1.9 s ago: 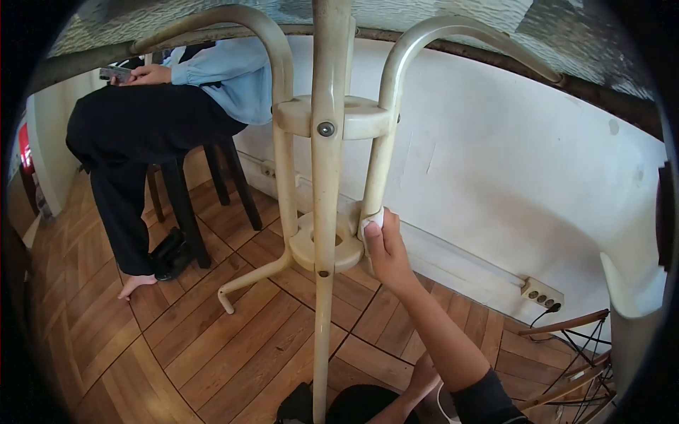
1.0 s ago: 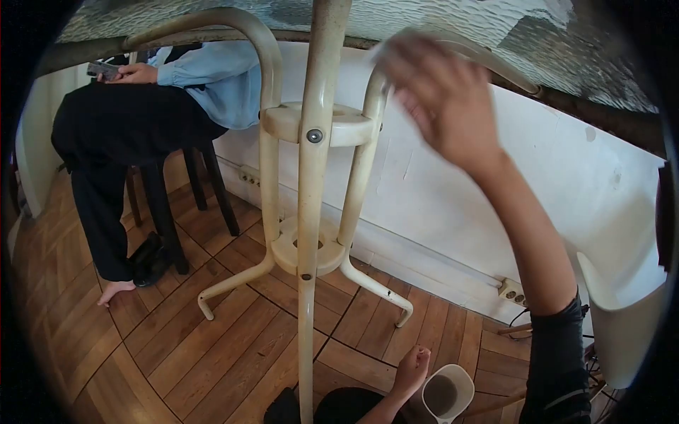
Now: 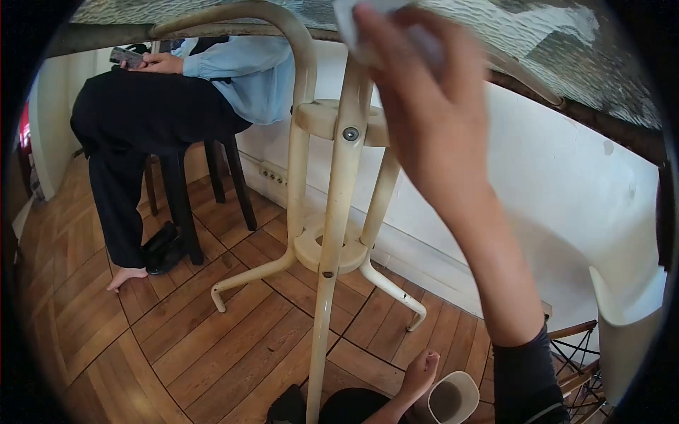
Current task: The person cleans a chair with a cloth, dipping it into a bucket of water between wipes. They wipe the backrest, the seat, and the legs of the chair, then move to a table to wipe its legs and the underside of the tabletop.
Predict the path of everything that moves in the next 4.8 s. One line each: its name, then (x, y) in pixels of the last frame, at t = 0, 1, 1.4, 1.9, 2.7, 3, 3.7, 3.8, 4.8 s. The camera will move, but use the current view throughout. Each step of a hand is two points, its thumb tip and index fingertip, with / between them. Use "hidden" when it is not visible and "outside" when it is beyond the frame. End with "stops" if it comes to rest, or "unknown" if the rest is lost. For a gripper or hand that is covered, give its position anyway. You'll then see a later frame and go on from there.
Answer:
white cleaning cloth: (371, 30) (358, 246) (323, 211) (320, 225) (355, 257) (357, 258) (368, 273) (395, 290) (415, 365)
left hand: (437, 353)/(436, 355) (435, 358)/(435, 361) (438, 367)/(436, 360) (438, 361)/(437, 355) (441, 364)/(436, 354) (435, 361)/(433, 361) (436, 360)/(435, 354) (438, 356)/(436, 352) (424, 353)/(424, 355)
right hand: (404, 69)/(375, 25) (352, 260)/(349, 232) (315, 221)/(327, 187) (330, 237)/(338, 202) (372, 287)/(348, 252) (362, 281)/(344, 248) (390, 299)/(375, 267) (419, 302)/(409, 267) (425, 381)/(421, 356)

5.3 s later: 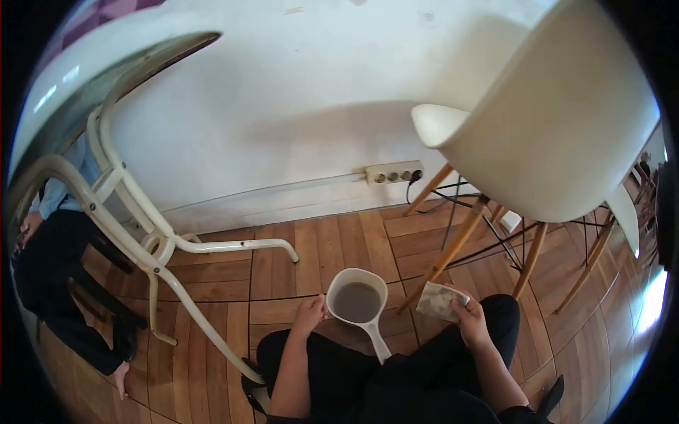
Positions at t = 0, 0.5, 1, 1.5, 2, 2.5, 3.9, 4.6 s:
white cleaning cloth: (439, 302) (450, 301) (455, 299) (370, 302) (369, 296) (375, 295) (469, 203) (465, 206)
white plastic water dipper: (356, 299) (357, 299) (371, 296) stops
left hand: (321, 292)/(326, 309) (371, 327)/(381, 333) (387, 333)/(380, 337) (374, 341)/(357, 326) (354, 324)/(352, 319) (360, 324)/(358, 320) (365, 323)/(358, 316) (367, 323)/(357, 315)
right hand: (451, 301)/(444, 287) (461, 297)/(455, 288) (453, 301)/(455, 294) (377, 303)/(368, 296) (358, 296)/(366, 288) (366, 284)/(366, 293) (471, 226)/(470, 202) (466, 211)/(466, 190)

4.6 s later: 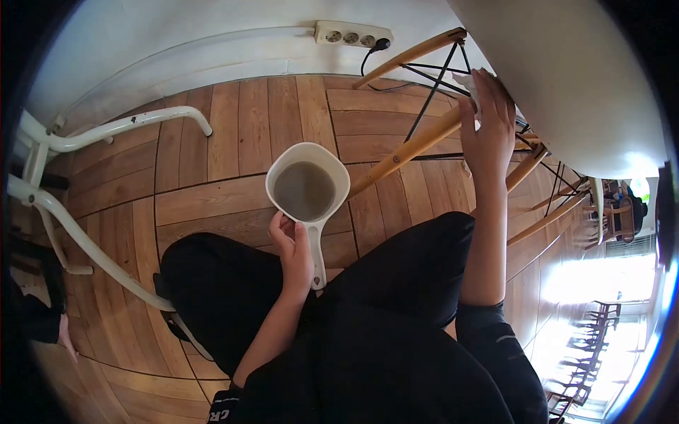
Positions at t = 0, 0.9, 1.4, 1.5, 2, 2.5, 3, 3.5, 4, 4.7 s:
white cleaning cloth: (469, 90) (426, 124) (430, 118) (417, 133) (369, 173) (339, 198) (334, 197) (375, 168) (333, 202) (382, 176)
left hand: (298, 223)/(284, 210) (322, 242)/(320, 209) (304, 232)/(309, 195) (299, 226)/(302, 188) (302, 214)/(290, 183) (296, 210)/(280, 183) (295, 208)/(276, 186) (299, 210)/(282, 186) (300, 215)/(285, 191) (310, 221)/(299, 196)
right hand: (469, 97)/(477, 71) (404, 158)/(417, 123) (431, 158)/(423, 126) (418, 169)/(410, 140) (375, 182)/(366, 173) (347, 194)/(347, 188) (340, 198)/(339, 193) (377, 169)/(377, 165) (339, 201)/(338, 198) (400, 174)/(386, 159)

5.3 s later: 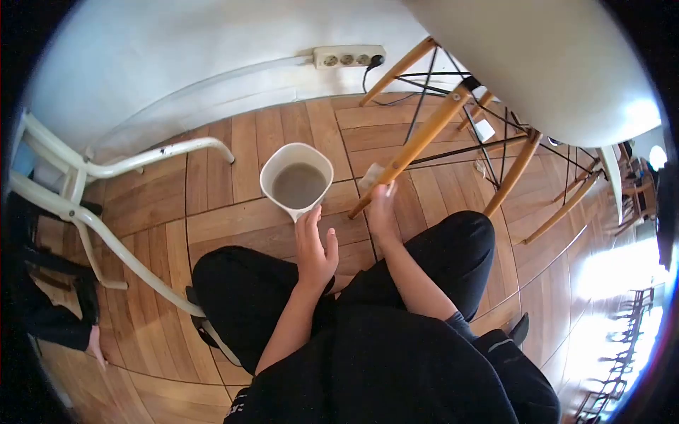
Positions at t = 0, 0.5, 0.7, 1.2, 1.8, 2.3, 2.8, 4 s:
white cleaning cloth: (375, 178) (469, 143) (435, 135) (448, 133) (482, 154) (457, 158) (417, 165) (455, 117)
left hand: (330, 229)/(320, 206) (339, 244)/(335, 222) (344, 244)/(344, 222) (344, 246)/(348, 224) (362, 256)/(371, 237) (358, 258)/(365, 239) (357, 255)/(364, 237) (358, 254)/(363, 233)
right hand: (380, 184)/(383, 173) (460, 152)/(471, 134) (420, 134)/(446, 117) (440, 141)/(456, 120) (478, 172)/(486, 141) (452, 169)/(456, 146) (417, 171)/(422, 152) (457, 126)/(467, 110)

